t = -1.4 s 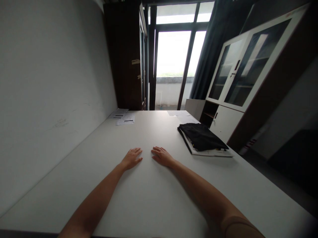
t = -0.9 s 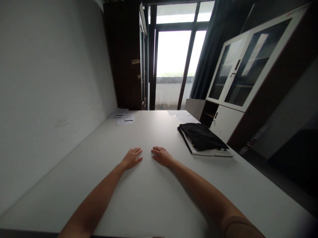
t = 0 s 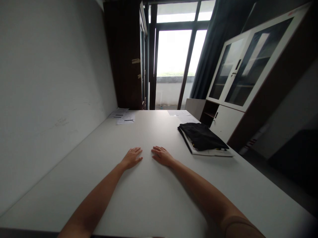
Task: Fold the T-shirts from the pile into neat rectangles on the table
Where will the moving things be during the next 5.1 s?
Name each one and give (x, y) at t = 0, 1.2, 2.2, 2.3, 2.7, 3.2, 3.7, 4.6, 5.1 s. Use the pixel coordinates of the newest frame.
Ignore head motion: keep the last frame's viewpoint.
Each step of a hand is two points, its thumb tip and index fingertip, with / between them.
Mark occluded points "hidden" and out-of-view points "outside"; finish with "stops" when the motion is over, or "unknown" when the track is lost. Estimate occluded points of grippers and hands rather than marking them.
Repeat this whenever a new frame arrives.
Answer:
right hand: (154, 157)/(151, 151) (154, 157)/(151, 151) (153, 157)/(151, 151) (153, 157)/(151, 151) (153, 157)/(151, 151) (153, 157)/(151, 151) (153, 157)/(151, 151) (187, 141)/(191, 137) (191, 138)/(194, 137)

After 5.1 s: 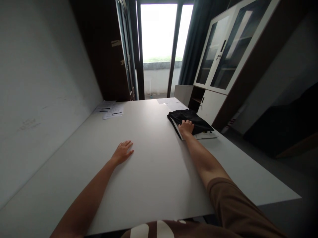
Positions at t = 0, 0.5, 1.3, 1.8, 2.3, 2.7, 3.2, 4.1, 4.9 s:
plain black T-shirt: (190, 121) (190, 121) (177, 120) (151, 134) (126, 146) (120, 148) (85, 151) (78, 151) (78, 151)
black T-shirt with yellow and white print: hidden (201, 126) (201, 126) (201, 126) (201, 126) (201, 126) (202, 121) (186, 117) (114, 153)
left hand: (132, 151)/(133, 143) (133, 150)/(133, 143) (131, 148)/(133, 142) (122, 140)/(125, 139) (70, 133)/(70, 127) (146, 150)/(150, 145) (89, 144)/(89, 141) unknown
right hand: (180, 125)/(182, 124) (180, 125)/(180, 124) (165, 126)/(164, 126) (147, 141)/(147, 141) (152, 137)/(151, 130) (153, 135)/(153, 128) (182, 122)/(181, 119) (170, 114)/(169, 113) (154, 132)/(153, 136)

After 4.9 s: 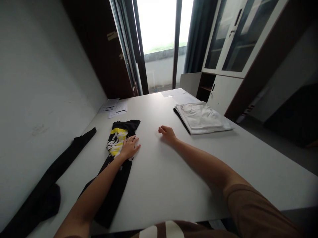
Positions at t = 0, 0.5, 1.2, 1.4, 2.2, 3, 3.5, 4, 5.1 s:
black T-shirt with yellow and white print: (116, 155) (105, 152) (75, 162) (75, 162) (71, 157) stops
white T-shirt: (201, 117) (201, 117) (204, 116) (204, 116) (106, 173) (94, 179) (93, 175) (92, 172) (79, 140)
white T-shirt: hidden hidden hidden hidden (204, 117) (204, 117) (204, 117) (203, 117) (136, 153)
left hand: (139, 144)/(139, 138) (117, 143)/(118, 138) (86, 175)/(82, 182) unknown
right hand: (159, 128)/(159, 132) (156, 132)/(158, 136) (183, 113)/(181, 115) (188, 108)/(186, 111) (152, 137)/(151, 140) (158, 133)/(158, 136) (171, 119)/(171, 119) (184, 116)/(186, 115) (149, 151)/(151, 153)

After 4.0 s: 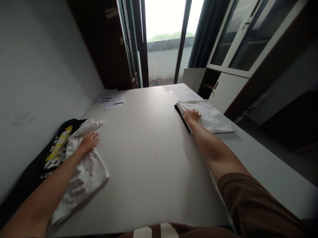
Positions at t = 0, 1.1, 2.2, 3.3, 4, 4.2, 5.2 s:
white T-shirt: (83, 169) (67, 135) stops
white T-shirt: (206, 117) (133, 155) (85, 161) (73, 166) stops
plain black T-shirt: (180, 115) (180, 115) (208, 117) (152, 144) (147, 153) (142, 158) (130, 157)
left hand: (98, 139)/(98, 135) (135, 134)/(135, 133) (87, 145)/(84, 143) (119, 141)/(119, 138) (109, 166)/(109, 167) (94, 180)/(92, 184) (152, 130)/(154, 125)
right hand: (186, 114)/(188, 113) (146, 152)/(148, 153) (185, 117)/(189, 115) (143, 155)/(142, 158) (165, 124)/(165, 123) (162, 123)/(162, 123) unknown

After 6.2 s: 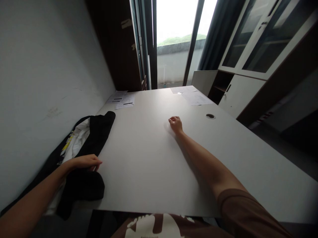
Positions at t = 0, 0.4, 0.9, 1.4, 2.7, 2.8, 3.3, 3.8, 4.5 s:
left hand: (104, 164)/(96, 172) (124, 143)/(122, 146) (147, 134)/(148, 135) (136, 138)/(138, 135) (144, 143)/(144, 133) stops
right hand: (170, 120)/(170, 121) (164, 127)/(164, 128) (163, 131)/(162, 129) (154, 134)/(153, 126) (153, 143)/(150, 134) (152, 143)/(150, 133) unknown

